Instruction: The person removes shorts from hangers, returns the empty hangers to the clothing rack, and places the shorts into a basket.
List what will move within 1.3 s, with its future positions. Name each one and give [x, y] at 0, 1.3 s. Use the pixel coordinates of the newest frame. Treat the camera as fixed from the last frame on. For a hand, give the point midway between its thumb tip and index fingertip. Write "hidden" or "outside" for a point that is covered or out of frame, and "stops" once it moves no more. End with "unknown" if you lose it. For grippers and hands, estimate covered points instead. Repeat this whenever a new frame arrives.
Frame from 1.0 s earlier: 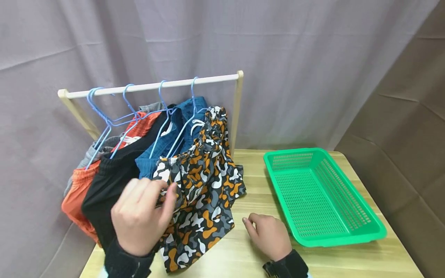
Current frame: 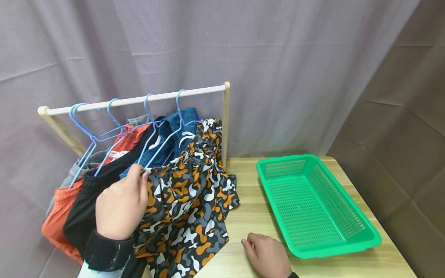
orange camouflage shorts: [189, 199] [170, 189]
light blue hanger: [181, 127] [153, 123]
left hand: [151, 176] [104, 183]

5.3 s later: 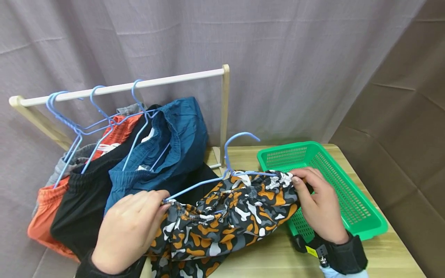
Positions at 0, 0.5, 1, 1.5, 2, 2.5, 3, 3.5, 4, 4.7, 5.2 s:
orange camouflage shorts: [219, 220] [219, 225] [213, 228] [216, 228] [214, 226] [214, 224] [210, 226] [209, 225] [208, 223] [203, 222] [204, 221]
light blue hanger: [229, 173] [220, 183] [210, 192] [200, 191] [191, 188] [187, 187] [191, 187] [186, 185] [182, 184] [175, 184] [173, 183]
left hand: [178, 200] [192, 201] [197, 203] [189, 203] [180, 201] [177, 201] [180, 200] [176, 199] [172, 198] [166, 200] [165, 198]
right hand: [298, 175] [291, 182] [282, 187] [288, 186] [296, 184] [298, 182] [276, 181] [280, 182] [286, 181] [293, 181] [294, 184]

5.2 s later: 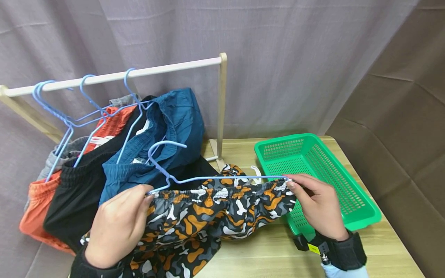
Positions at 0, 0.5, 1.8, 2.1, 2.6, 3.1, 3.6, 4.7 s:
orange camouflage shorts: [202, 216] [201, 217] [202, 228] [201, 230] [205, 235] [207, 234] [208, 230] [209, 226]
light blue hanger: [170, 178] [164, 175] [177, 181] [179, 182] [189, 189] [198, 183] [215, 175] [248, 160]
left hand: [161, 194] [158, 191] [169, 196] [171, 199] [179, 206] [182, 201] [179, 199] [173, 193]
right hand: [292, 179] [286, 184] [258, 198] [289, 173] [283, 178] [293, 180] [305, 176] [332, 173]

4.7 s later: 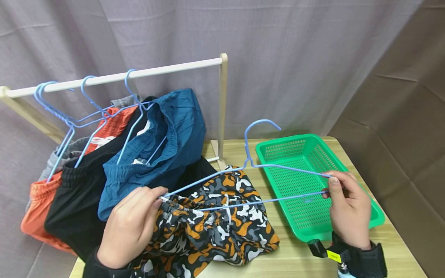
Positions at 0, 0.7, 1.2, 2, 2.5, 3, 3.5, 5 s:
light blue hanger: [249, 161] [269, 157] [274, 156] [273, 141] [263, 132] [252, 132] [242, 133] [222, 107]
left hand: [173, 194] [168, 197] [165, 197] [184, 196] [196, 204] [204, 211] [201, 212] [188, 218]
right hand: [334, 174] [356, 176] [361, 177] [363, 178] [357, 179] [344, 180] [335, 178] [295, 138]

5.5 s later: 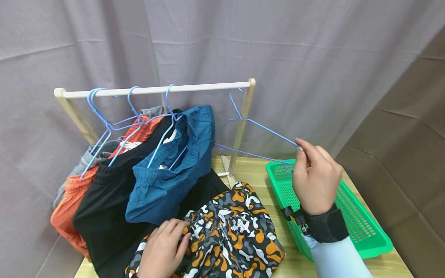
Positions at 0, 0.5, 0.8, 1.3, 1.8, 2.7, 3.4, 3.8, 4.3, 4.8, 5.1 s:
orange camouflage shorts: [222, 239] [222, 239] [222, 239] [222, 239] [222, 239] [222, 239] [222, 239] [222, 239] [211, 234] [215, 233] [216, 231]
light blue hanger: [241, 117] [240, 111] [240, 105] [243, 111] stops
right hand: [307, 143] [306, 137] [306, 139] [308, 150] [304, 157] [292, 172] [245, 220] [218, 232] [217, 242] [223, 242] [230, 243]

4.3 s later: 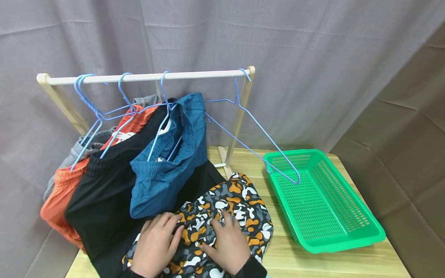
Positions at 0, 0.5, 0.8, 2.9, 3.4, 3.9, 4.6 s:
orange camouflage shorts: [207, 228] [211, 226] [213, 224] hidden hidden [357, 143] [317, 154]
right hand: [214, 234] [219, 234] [226, 234] unknown

